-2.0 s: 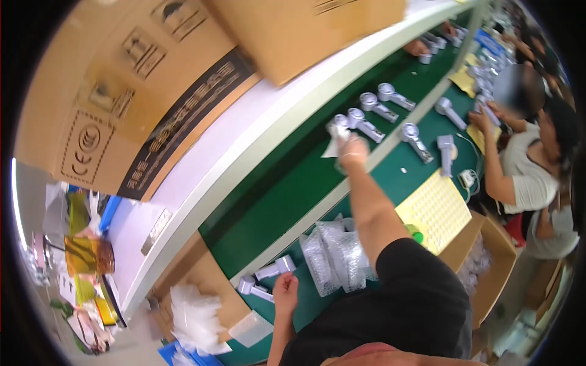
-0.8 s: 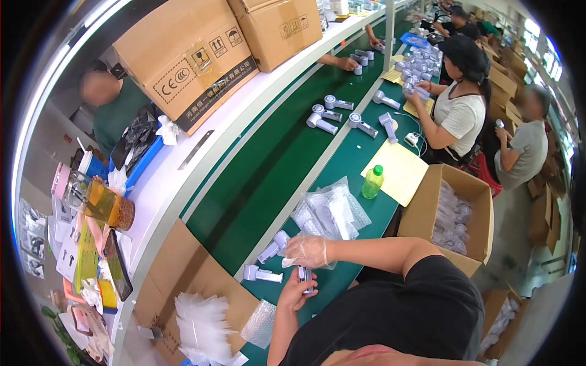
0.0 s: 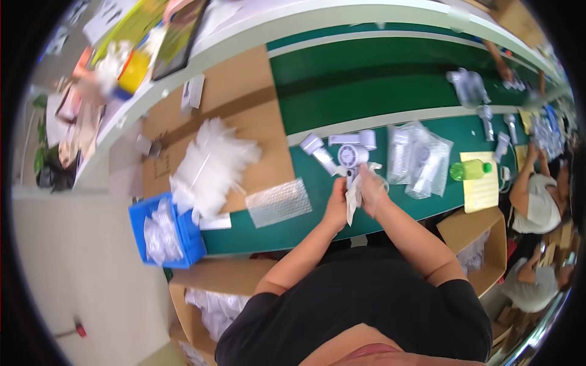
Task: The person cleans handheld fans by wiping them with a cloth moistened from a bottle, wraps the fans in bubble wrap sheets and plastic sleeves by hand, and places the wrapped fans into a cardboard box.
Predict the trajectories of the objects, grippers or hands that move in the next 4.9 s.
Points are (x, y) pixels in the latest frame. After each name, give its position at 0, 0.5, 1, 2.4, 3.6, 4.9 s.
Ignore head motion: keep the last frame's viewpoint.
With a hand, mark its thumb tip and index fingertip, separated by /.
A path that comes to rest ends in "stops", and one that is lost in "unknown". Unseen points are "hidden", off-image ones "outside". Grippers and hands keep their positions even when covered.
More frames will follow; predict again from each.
white wiping cloth: (354, 194) (346, 202) (348, 205) (317, 212) (329, 202) (348, 209)
lavender handheld fan: (352, 165) (348, 188) (342, 184) (300, 209) (309, 192) (337, 186)
bubble wrap sleeve: (278, 202) (278, 202) (278, 202) (263, 218) (257, 205) (305, 173)
left hand: (361, 197)/(353, 177) (349, 212)/(352, 210) (317, 205)/(307, 206) (276, 212)/(277, 214) (265, 199)/(265, 200) (338, 186)/(338, 185)
right hand: (365, 167)/(356, 169) (342, 192)/(342, 191) (340, 211)/(338, 205) (315, 216)/(319, 213) (325, 203)/(325, 201) (342, 207)/(349, 196)

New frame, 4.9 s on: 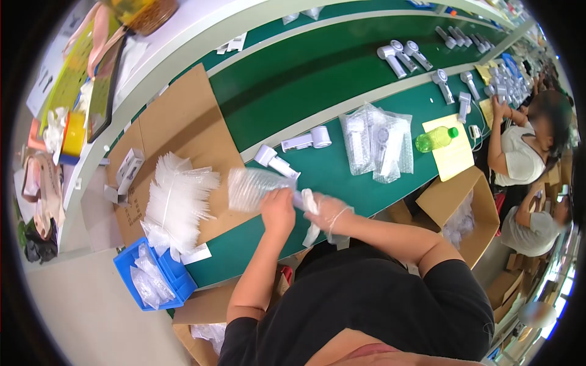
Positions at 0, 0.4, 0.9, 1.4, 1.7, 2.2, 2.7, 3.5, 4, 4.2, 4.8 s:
white wiping cloth: (310, 216) (341, 199) (339, 201) (365, 168) (406, 155) (388, 172) (359, 199) (259, 361) outside outside (257, 365)
lavender handheld fan: (293, 196) (325, 175) (312, 174) (357, 135) (350, 136) (365, 128) hidden hidden hidden hidden hidden
bubble wrap sleeve: (260, 189) (298, 148) (306, 167) (354, 133) (346, 138) (361, 134) hidden hidden hidden hidden hidden
bunch of bubble-wrapped fans: (377, 143) (377, 143) (377, 143) (377, 143) (381, 142) (387, 131) (317, 152) outside outside outside (277, 355)
left hand: (293, 197)/(293, 195) (335, 177)/(337, 175) (333, 195)/(331, 195) (360, 178)/(359, 177) (366, 153)/(349, 144) (383, 142)/(372, 130) (331, 192)/(308, 171) outside outside outside outside
right hand: (303, 216)/(308, 202) (337, 196)/(341, 184) (341, 192)/(337, 195) (358, 172)/(366, 155) (398, 160)/(399, 149) (393, 146)/(402, 128) (345, 182)/(340, 154) outside outside outside (282, 358)/(284, 356)

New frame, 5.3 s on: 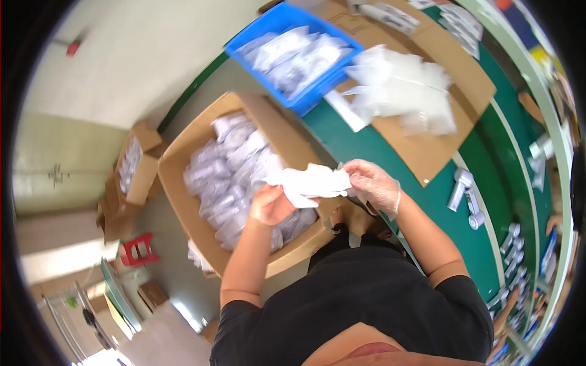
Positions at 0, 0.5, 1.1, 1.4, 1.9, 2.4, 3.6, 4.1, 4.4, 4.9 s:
white wiping cloth: (311, 183) (478, 205) (504, 240) (492, 292) (498, 320) (496, 270) (498, 292) (507, 247) (508, 252) (516, 287)
green plastic bottle: (470, 301) (470, 301) (470, 301) (470, 301) (470, 301) (457, 269) hidden (490, 290) stops
lavender handheld fan: (520, 257) (520, 257) (520, 257) (520, 257) (520, 257) (520, 257) (520, 257) (520, 244) (520, 244) (495, 259)
left hand: (269, 183)/(298, 170) (483, 200)/(480, 195) (512, 227)/(508, 226) (492, 295)/(488, 290) (497, 291)/(495, 286) (492, 287)/(480, 295) (492, 254)/(487, 253) (492, 253)/(489, 253) (497, 250)/(495, 248) (486, 270)/(487, 256)
right hand: (353, 181)/(344, 173) (483, 227)/(479, 224) (479, 257)/(483, 253) (490, 299)/(490, 288) (494, 324)/(496, 322) (499, 274)/(496, 268) (497, 299)/(502, 298) (515, 249)/(514, 248) (513, 255)/(507, 250) (512, 290)/(517, 283)

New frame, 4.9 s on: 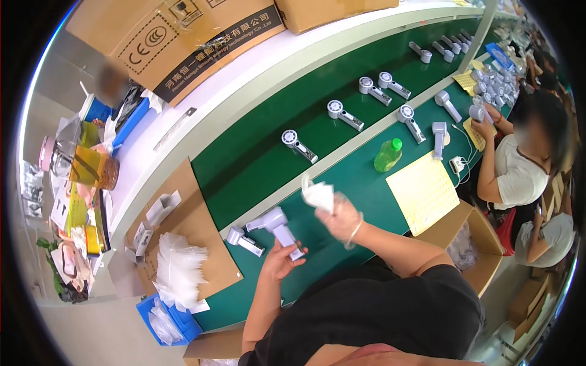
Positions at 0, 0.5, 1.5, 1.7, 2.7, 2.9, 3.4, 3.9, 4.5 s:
white wiping cloth: (318, 194) (266, 228) (222, 261) (229, 298) (269, 282) (277, 278) (286, 271) (280, 278) (267, 284)
lavender handheld fan: (283, 232) (279, 249) (225, 292) (233, 291) (272, 254) (280, 252) (279, 269) (275, 275) (268, 274)
bubble wrap sleeve: hidden hidden hidden hidden hidden (220, 277) (254, 283) (250, 281) (246, 272)
left hand: (294, 247)/(289, 234) (288, 275)/(272, 266) (221, 310)/(223, 301) (232, 309)/(234, 308) (190, 289)/(189, 290) (203, 290)/(204, 292) (242, 284)/(245, 284) (245, 287)/(244, 286) (233, 296)/(233, 293)
right hand: (316, 212)/(307, 199) (267, 220)/(259, 230) (224, 276)/(221, 270) (228, 295)/(229, 294) (267, 292)/(266, 277) (276, 286)/(273, 273) (280, 276)/(288, 274) (276, 284)/(284, 279) (262, 283)/(268, 287)

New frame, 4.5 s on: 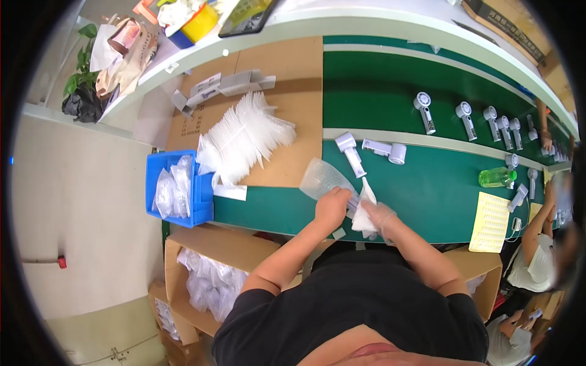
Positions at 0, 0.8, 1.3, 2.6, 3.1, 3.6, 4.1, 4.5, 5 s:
white wiping cloth: (365, 210) (417, 190) (481, 185) (437, 154) (346, 186) (329, 199) (359, 210) (379, 214) (360, 204)
lavender handheld fan: (346, 199) (350, 168) (280, 82) (285, 72) stops
bubble wrap sleeve: (328, 185) (350, 168) (280, 82) (285, 72) stops
lavender handheld fan: (424, 111) (424, 111) (424, 111) (405, 172) (359, 183) (341, 186) (360, 196) (364, 204) (342, 201)
bubble wrap sleeve: hidden hidden hidden hidden hidden hidden (275, 155) (320, 177) (318, 173)
left hand: (345, 201)/(348, 198) (350, 144)/(349, 144) (286, 74)/(287, 67) (423, 189)/(421, 178) (358, 204)/(358, 206) (273, 163)/(268, 168) (294, 165)/(290, 168) (347, 184)/(343, 184) (334, 181)/(335, 183)
right hand: (364, 205)/(361, 213) (438, 187)/(419, 182) (493, 183)/(479, 174) (444, 140)/(434, 139) (367, 179)/(354, 182) (333, 200)/(331, 196) (365, 207)/(363, 206) (377, 216)/(374, 214) (360, 209)/(361, 206)

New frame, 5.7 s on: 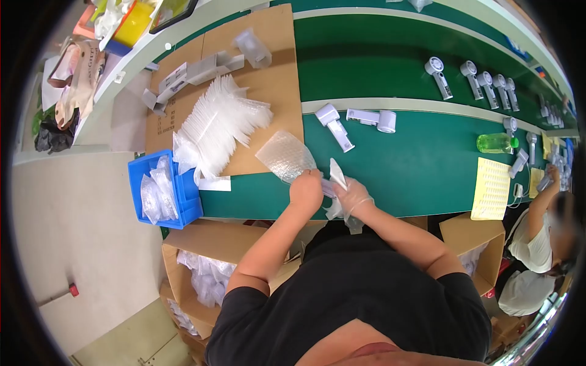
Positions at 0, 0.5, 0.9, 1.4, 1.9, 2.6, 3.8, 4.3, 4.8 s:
white wiping cloth: (337, 188) (370, 176) (403, 168) (433, 175) (448, 203) (474, 168) (449, 136) (365, 160) (345, 172)
lavender handheld fan: (322, 185) (345, 161) (368, 146) (417, 144) (422, 178) (447, 162) (442, 137) stops
bubble wrap sleeve: (287, 157) (326, 128) (360, 108) (406, 116) (412, 160) (446, 162) (442, 139) stops
lavender handheld fan: (334, 126) (334, 126) (334, 126) (334, 126) (334, 126) (334, 126) (342, 139) (350, 182) (338, 164)
left hand: (315, 181)/(314, 177) (341, 166)/(342, 162) (405, 173)/(407, 166) (438, 155)/(431, 156) (467, 180)/(463, 181) (469, 148)/(469, 151) (379, 146)/(367, 134) (358, 216)/(363, 189) (350, 204)/(354, 194)
right hand: (334, 186)/(338, 183) (367, 174)/(367, 169) (399, 168)/(392, 160) (450, 161)/(438, 155) (455, 199)/(446, 185) (480, 159)/(475, 156) (466, 145)/(447, 127) (371, 179)/(359, 173) (342, 175)/(334, 182)

